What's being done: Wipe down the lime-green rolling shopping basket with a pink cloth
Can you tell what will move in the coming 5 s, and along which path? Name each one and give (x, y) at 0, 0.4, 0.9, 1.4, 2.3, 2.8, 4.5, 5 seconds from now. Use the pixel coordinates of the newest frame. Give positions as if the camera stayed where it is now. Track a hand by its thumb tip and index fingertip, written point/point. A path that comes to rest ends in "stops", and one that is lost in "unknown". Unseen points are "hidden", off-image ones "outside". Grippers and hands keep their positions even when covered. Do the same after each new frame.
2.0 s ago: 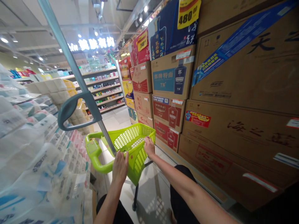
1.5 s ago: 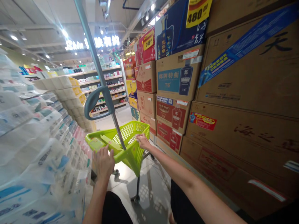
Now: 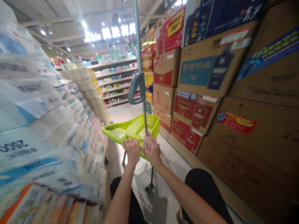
lime-green rolling shopping basket: (135, 131) (137, 135) (137, 133) (135, 130) (139, 131) (142, 126) (139, 132) (144, 127)
pink cloth: (147, 142) (148, 147) (147, 145) (148, 143) (152, 143) hidden (164, 143) (168, 141)
left hand: (136, 141)/(140, 148) (136, 144)/(140, 140) (134, 144)/(139, 141) (136, 141)/(136, 142) (129, 135)/(126, 131) (146, 136)/(145, 136) unknown
right hand: (145, 145)/(144, 138) (149, 149)/(144, 146) (147, 148)/(143, 145) (145, 147)/(141, 142) (151, 146)/(147, 141) unknown

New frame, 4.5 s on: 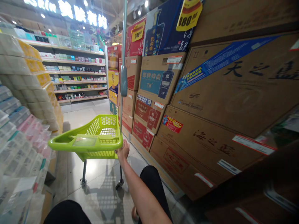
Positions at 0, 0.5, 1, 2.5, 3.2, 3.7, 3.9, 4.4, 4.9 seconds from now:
lime-green rolling shopping basket: (96, 137) (98, 133) (98, 135) (102, 140) (103, 138) (104, 136) (104, 141) (106, 138) (102, 141)
pink cloth: (122, 147) (125, 144) (129, 141) (137, 132) (132, 140) (108, 151) (128, 142) (131, 141) (134, 136)

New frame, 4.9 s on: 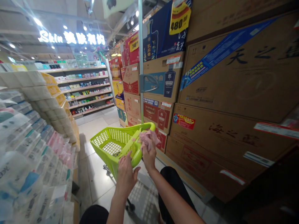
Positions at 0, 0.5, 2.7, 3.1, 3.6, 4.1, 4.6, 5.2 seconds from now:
lime-green rolling shopping basket: (119, 146) (111, 149) (110, 158) (108, 157) (109, 155) (111, 157) (110, 155) (112, 150)
pink cloth: (148, 139) (129, 156) (134, 138) (136, 130) (138, 130) (140, 130) (138, 128) (139, 123)
left hand: (135, 166)/(133, 153) (127, 164)/(120, 149) (138, 166)/(133, 163) (144, 159)/(139, 157) (143, 158)/(138, 156) (144, 166)/(140, 161) (139, 158)/(137, 157) (135, 154)/(134, 155)
right hand: (145, 145)/(145, 138) (134, 157)/(127, 150) (123, 138)/(125, 136) (135, 141)/(137, 142) unknown

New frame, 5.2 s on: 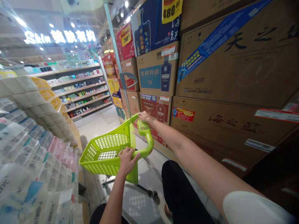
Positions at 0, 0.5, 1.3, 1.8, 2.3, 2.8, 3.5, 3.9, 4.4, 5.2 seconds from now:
lime-green rolling shopping basket: (113, 151) (111, 148) (113, 147) (112, 149) (111, 151) (113, 150) (115, 148) (116, 146) (115, 146) (116, 144)
pink cloth: (139, 121) (140, 122) (148, 124) (131, 139) (140, 133) (143, 129) (139, 135) (140, 128) (136, 130) (139, 127)
left hand: (137, 153)/(136, 153) (136, 144)/(135, 146) (117, 152)/(117, 150) (121, 151)/(120, 153) (124, 149)/(123, 153) (125, 148)/(124, 152) (128, 147)/(128, 149) (121, 160)/(117, 157) (119, 165)/(115, 159) (122, 156)/(118, 152)
right hand: (136, 116)/(137, 113) (143, 120)/(140, 120) (147, 120)/(144, 119) (129, 144)/(124, 138) (138, 140)/(135, 131) (139, 133)/(141, 126) (136, 138)/(133, 133) (138, 129)/(135, 128) (133, 131)/(131, 132) (138, 131)/(134, 126)

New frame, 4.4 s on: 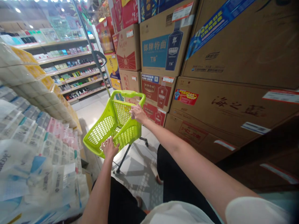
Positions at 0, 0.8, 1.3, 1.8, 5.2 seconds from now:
left hand: (117, 144)/(113, 139) (120, 136)/(116, 133) (122, 131)/(119, 131) (122, 131)/(120, 131) (127, 135)/(125, 135)
right hand: (132, 113)/(130, 113) (136, 113)/(133, 108) unknown

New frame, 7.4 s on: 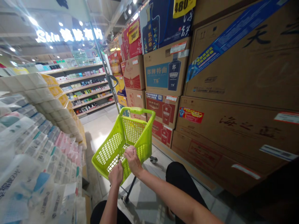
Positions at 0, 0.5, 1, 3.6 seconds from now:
pink cloth: (130, 152) (132, 152) (133, 154) (143, 126)
left hand: (120, 160)/(122, 168) (126, 164)/(123, 171) (127, 168)/(128, 169) (131, 178)/(130, 181)
right hand: (129, 153)/(125, 150) (130, 152)/(127, 152) (132, 157)/(129, 157) (142, 129)/(138, 129)

